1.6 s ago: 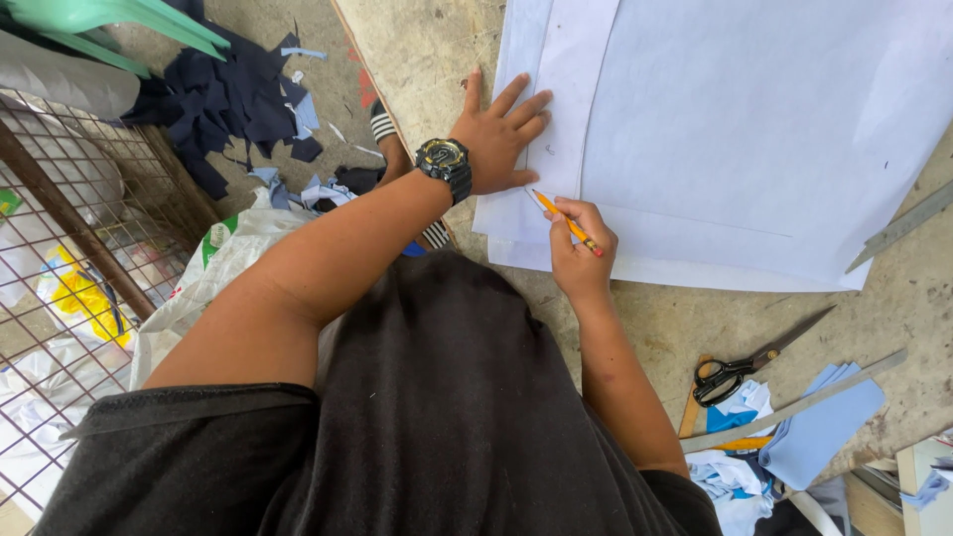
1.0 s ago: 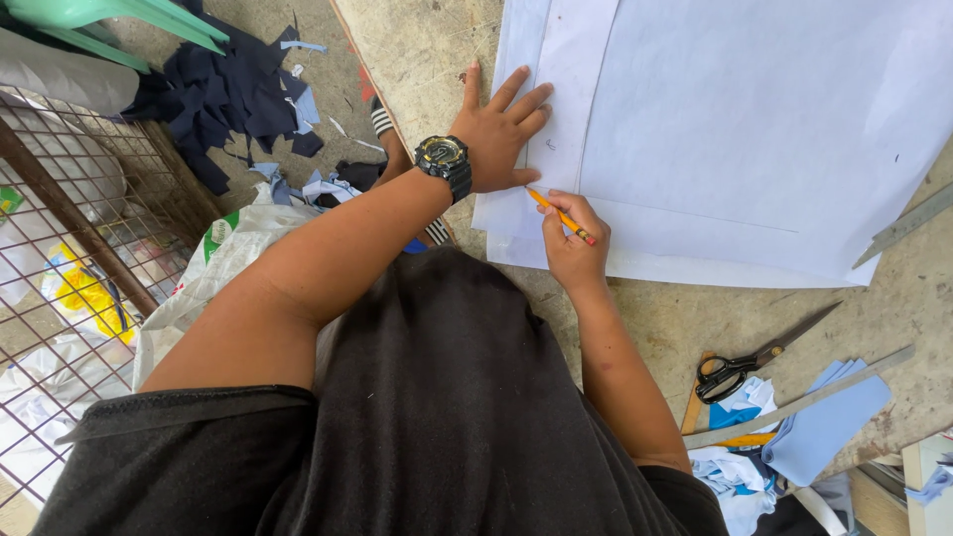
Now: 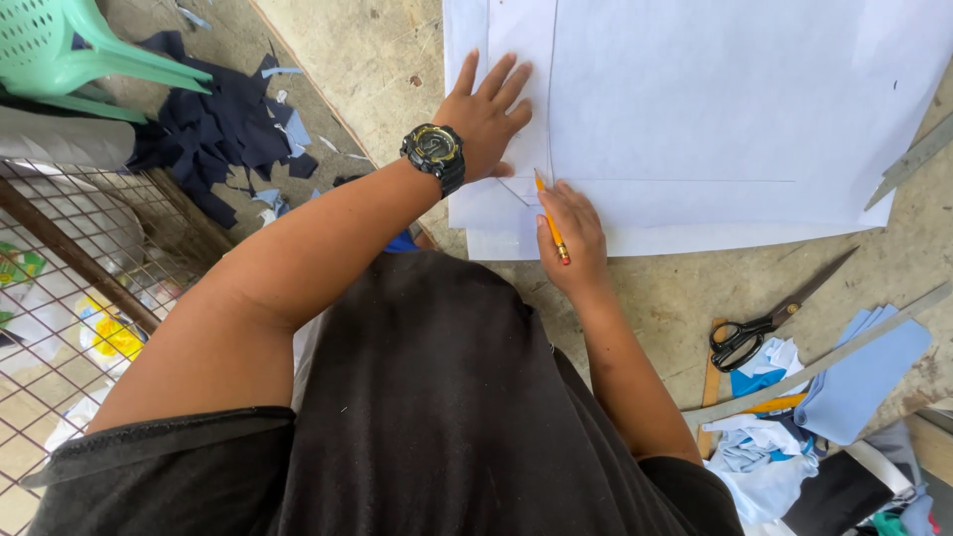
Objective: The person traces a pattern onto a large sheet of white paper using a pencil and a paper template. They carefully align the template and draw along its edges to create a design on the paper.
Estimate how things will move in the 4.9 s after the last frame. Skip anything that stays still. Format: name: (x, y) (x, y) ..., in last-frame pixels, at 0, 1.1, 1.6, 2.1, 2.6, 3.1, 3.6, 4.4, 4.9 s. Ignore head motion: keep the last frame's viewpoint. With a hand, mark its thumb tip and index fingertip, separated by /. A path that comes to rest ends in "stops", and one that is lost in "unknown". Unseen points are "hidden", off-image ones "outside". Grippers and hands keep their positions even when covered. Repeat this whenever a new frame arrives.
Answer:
yellow pencil: (552, 219) (570, 116) (594, 237) (572, 222) (617, 216) (581, 231) (570, 224) (584, 227) (568, 229)
left hand: (511, 176)/(526, 105) (522, 185)/(539, 88) (530, 189)/(541, 89) (533, 195)/(541, 87) (533, 195)/(542, 88) (534, 197)/(541, 88) (530, 195)/(542, 91) (531, 196)/(542, 89) (543, 192)/(540, 91)
right hand: (545, 217)/(543, 193) (562, 117)/(557, 98) (581, 234)/(575, 216) (556, 217)/(551, 217) (597, 206)/(594, 209) (565, 219)/(559, 213) (550, 214)/(544, 209) (567, 215)/(562, 207) (550, 216)/(544, 211)

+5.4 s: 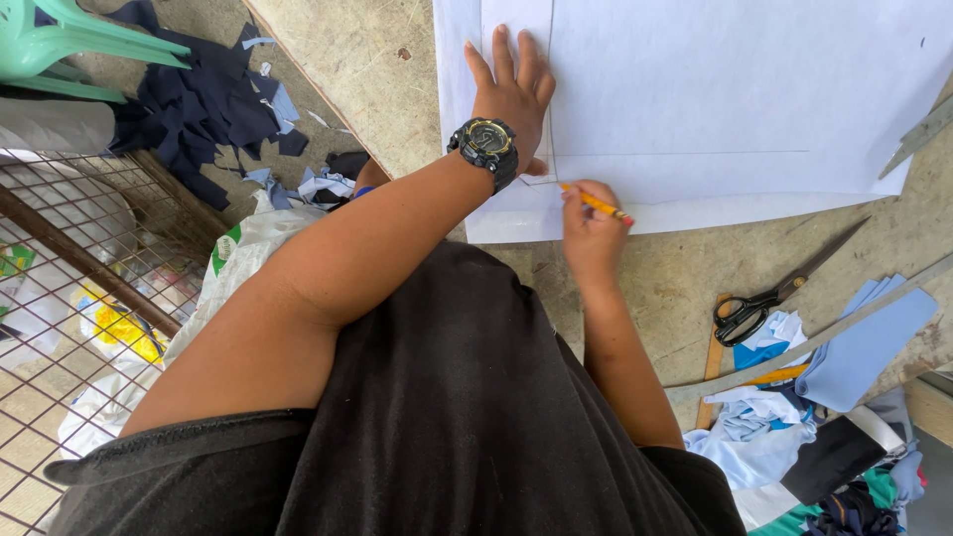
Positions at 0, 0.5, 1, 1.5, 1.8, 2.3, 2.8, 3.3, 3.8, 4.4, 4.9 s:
yellow pencil: (596, 204) (549, 205) (548, 201) (547, 190) (551, 182) (553, 181) (578, 20) outside outside (548, 127) (638, 128)
long white paper template: (517, 24) (516, 15) outside outside outside outside outside outside outside outside outside
left hand: (545, 173)/(542, 63) (533, 149)/(541, 58) outside outside outside outside (527, 5)/outside (528, 5)/outside (535, 15)/outside outside outside
right hand: (572, 193)/(565, 189) (544, 189)/(544, 169) (544, 172)/(543, 161) (545, 161)/(546, 153) (547, 158)/(547, 152) (548, 156)/(549, 149) outside outside outside (507, 122)/(559, 100) (621, 103)/(642, 97)

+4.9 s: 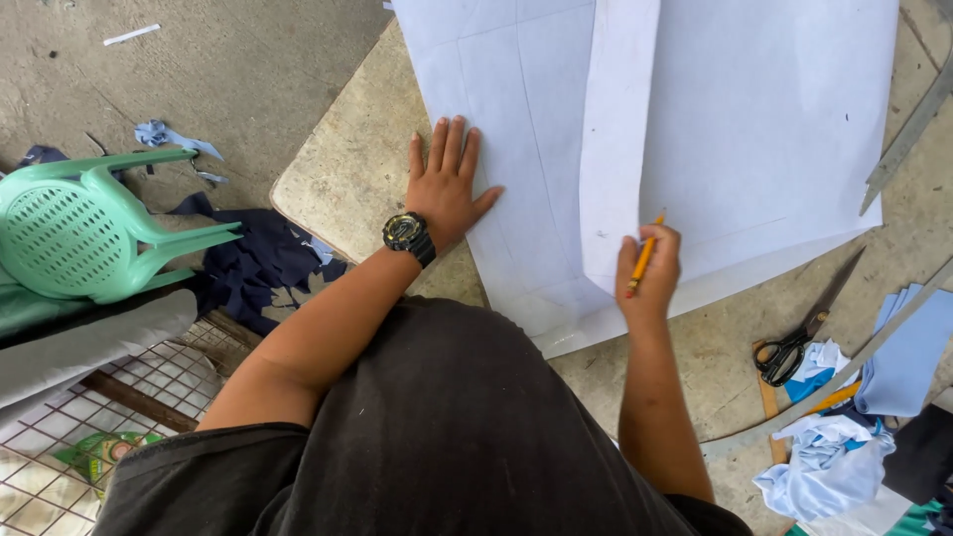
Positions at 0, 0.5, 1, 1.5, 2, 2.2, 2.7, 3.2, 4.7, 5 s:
yellow pencil: (645, 256) (643, 255) (642, 264) (642, 263) (638, 261) (640, 260) (639, 259) (639, 265) (628, 78) outside
long white paper template: (621, 104) (612, 114) (583, 131) (579, 136) (584, 138) (582, 141) (581, 147) (584, 125) stops
left hand: (500, 191)/(474, 133) (527, 163)/(507, 112) (569, 147)/(557, 75) (570, 155)/(553, 83) (571, 156)/(556, 83) (571, 155)/(556, 83) (574, 151)/(559, 79) (574, 144)/(553, 69) (574, 141)/(549, 59) (573, 140)/(548, 59)
right hand: (625, 239)/(641, 233) (619, 243)/(638, 236) (614, 257)/(633, 247) (614, 258)/(634, 246) (612, 258)/(636, 240) (611, 259)/(639, 242) (611, 255)/(638, 243) (611, 262)/(641, 246) (615, 75)/(617, 56) outside

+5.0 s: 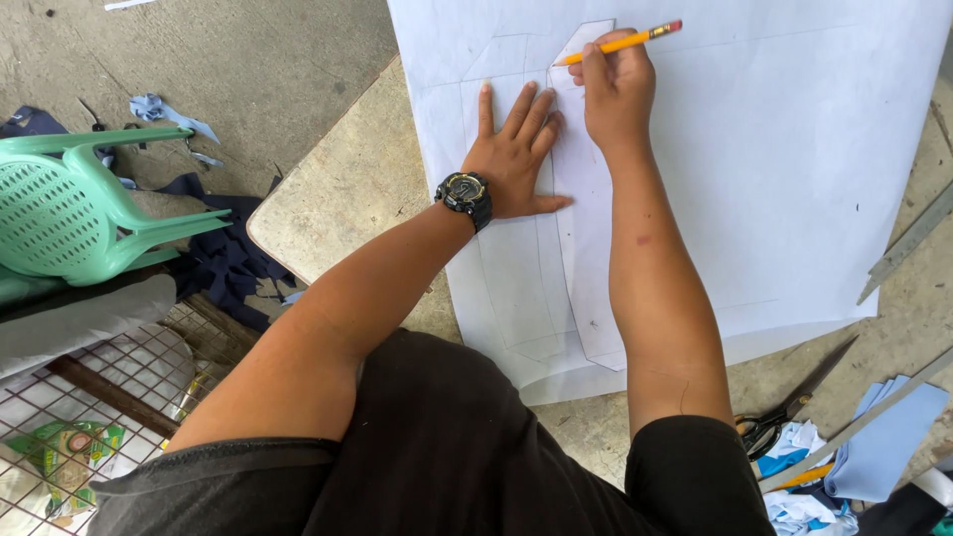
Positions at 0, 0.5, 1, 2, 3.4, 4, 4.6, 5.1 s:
yellow pencil: (618, 43) (601, 29) (598, 32) (641, 3) (642, 68) (610, 275) (526, 118) (533, 116)
left hand: (572, 203)/(557, 114) (572, 201)/(557, 111) (572, 201)/(557, 112) (564, 205)/(575, 96) (568, 206)/(590, 81) (567, 205)/(602, 86) (568, 155)/(592, 110) (566, 152)/(584, 112)
right hand: (593, 47)/(592, 52) (579, 38)/(578, 41) (573, 43)/(577, 47) (615, 7)/(610, 12) (632, 70)/(619, 52) (600, 270)/(603, 266) (517, 230)/(513, 225) (518, 207)/(515, 205)

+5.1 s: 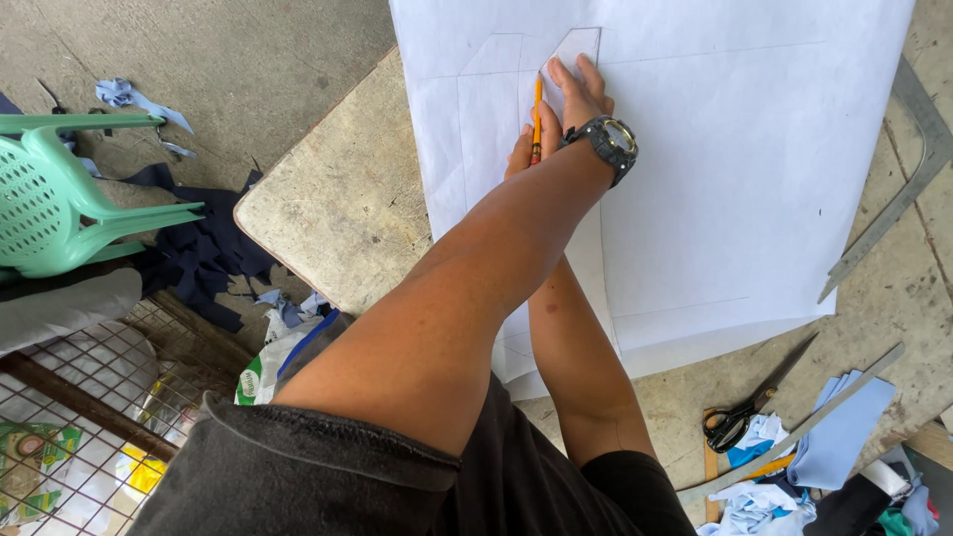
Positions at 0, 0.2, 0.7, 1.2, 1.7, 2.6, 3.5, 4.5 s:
yellow pencil: (538, 118) (536, 119) (564, 274) (631, 282) (625, 283) (623, 257) (626, 254) (622, 248)
left hand: (565, 155)/(582, 118) (558, 153)/(587, 117) (565, 169)/(594, 118) (563, 212)/(597, 92) (558, 219)/(562, 193) (572, 221)/(581, 155) (577, 219)/(579, 151) (567, 215)/(572, 151)
right hand: (520, 206)/(517, 204) (521, 204)/(518, 202) (566, 283)/(566, 262) (589, 307)/(616, 284) (585, 309)/(606, 286) (578, 288)/(604, 268) (581, 297)/(608, 264) (572, 283)/(603, 254)

